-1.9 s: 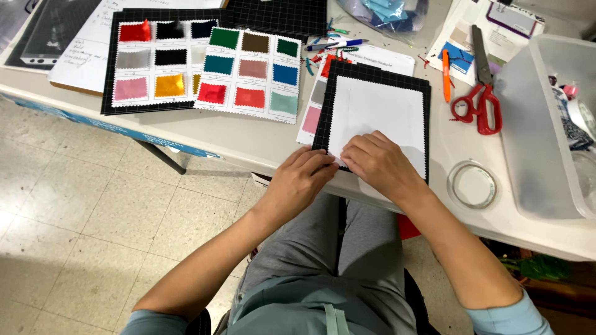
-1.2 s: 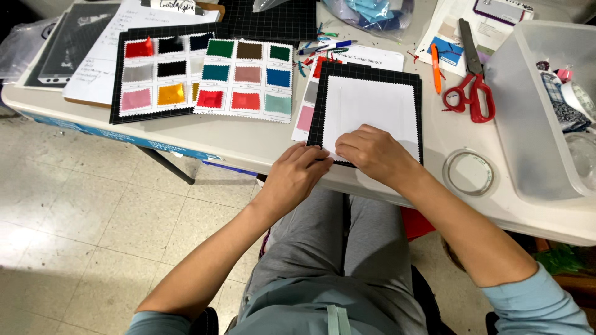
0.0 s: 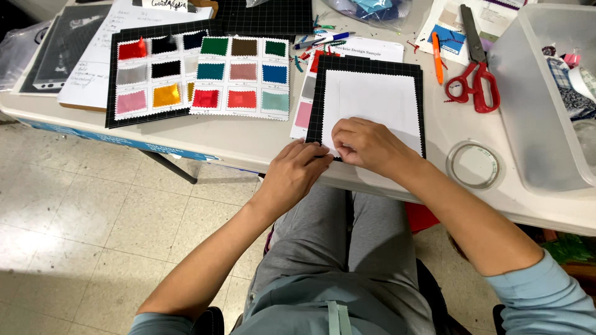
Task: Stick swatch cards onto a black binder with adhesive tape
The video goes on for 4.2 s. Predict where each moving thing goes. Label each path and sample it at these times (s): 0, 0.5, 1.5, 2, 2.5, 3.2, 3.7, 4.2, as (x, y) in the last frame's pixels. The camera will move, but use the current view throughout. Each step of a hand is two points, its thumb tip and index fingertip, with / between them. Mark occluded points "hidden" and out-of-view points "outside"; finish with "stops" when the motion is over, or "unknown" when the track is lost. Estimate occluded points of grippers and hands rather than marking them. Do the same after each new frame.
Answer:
left hand: (328, 165)/(330, 161) (328, 165)/(330, 160) (327, 163)/(330, 160) (328, 162)/(330, 159) (328, 163)/(329, 159) (326, 162)/(329, 160) (334, 115)/(328, 89) (333, 116)/(327, 88)
right hand: (338, 146)/(344, 150) (336, 146)/(342, 149) (339, 144)/(341, 142) (340, 145)/(343, 146) (338, 146)/(342, 150) (337, 146)/(339, 147) (341, 85)/(341, 84) (340, 79)/(338, 78)

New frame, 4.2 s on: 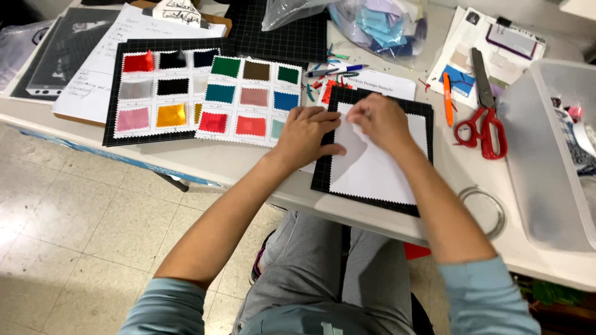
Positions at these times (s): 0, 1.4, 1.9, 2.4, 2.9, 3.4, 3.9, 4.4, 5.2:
left hand: (343, 150)/(339, 122) (339, 124)/(336, 115) stops

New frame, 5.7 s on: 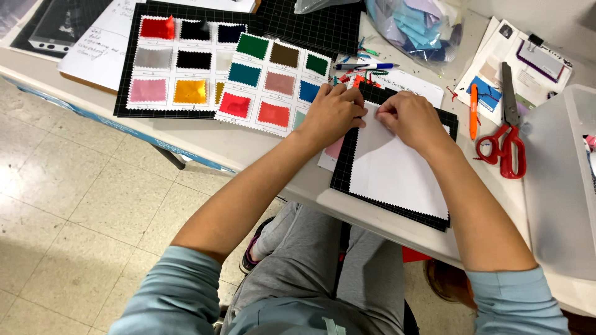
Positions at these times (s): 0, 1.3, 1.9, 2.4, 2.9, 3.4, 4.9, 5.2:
left hand: (364, 124)/(363, 115) (362, 124)/(361, 115) (366, 123)/(366, 114) (365, 120)/(366, 112) (377, 115)/(380, 112) (434, 141)/(435, 139) stops
right hand: (383, 115)/(383, 114) (376, 162)/(382, 158) (429, 150)/(422, 166) (373, 51)/(370, 37) (466, 128)/(464, 122) (451, 139)/(448, 136) (446, 138)/(444, 137) (445, 141)/(444, 139)

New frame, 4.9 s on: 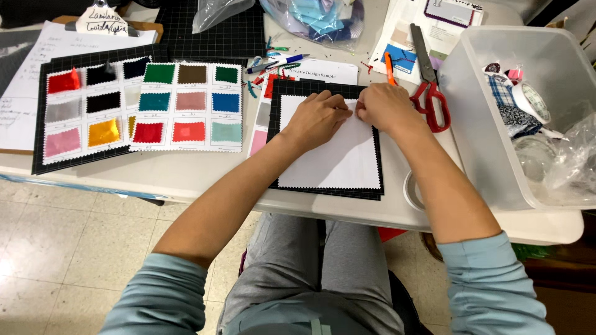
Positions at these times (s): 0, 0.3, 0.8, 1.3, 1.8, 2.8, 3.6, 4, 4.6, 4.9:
left hand: (343, 117)/(346, 116) (343, 118)/(347, 115) (343, 117)/(347, 115) (345, 157)/(349, 146) (356, 214)/(358, 189) (355, 217)/(358, 190) (357, 220)/(359, 194) stops
right hand: (364, 112)/(364, 112) (364, 115)/(363, 113) (366, 114)/(364, 108) (367, 179)/(366, 177) (367, 184)/(369, 185) (366, 184)/(369, 184) (368, 183)/(373, 193) (367, 184)/(370, 190) (370, 189)/(371, 191) (366, 184)/(371, 190)

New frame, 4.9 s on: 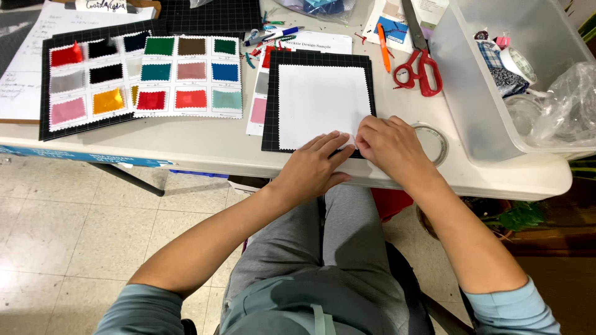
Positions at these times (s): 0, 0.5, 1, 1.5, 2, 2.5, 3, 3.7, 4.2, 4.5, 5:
white strip of tape backing: hidden hidden (358, 138) (363, 57) (252, 2) outside outside hidden hidden hidden hidden
left hand: (353, 178)/(353, 148) (352, 178)/(353, 147) (351, 177)/(352, 147) (347, 180)/(351, 144) (349, 181)/(349, 139) (350, 185)/(349, 140) (348, 185)/(349, 141) (351, 181)/(349, 143) (354, 174)/(354, 142) (353, 157)/(344, 122) (339, 160)/(330, 120)
right hand: (362, 141)/(367, 146) (357, 144)/(363, 144) (360, 140)/(364, 138) (381, 26)/(378, 30) outside outside outside outside (373, 89)/(365, 104) (378, 78)/(368, 97) (361, 96)/(366, 114)

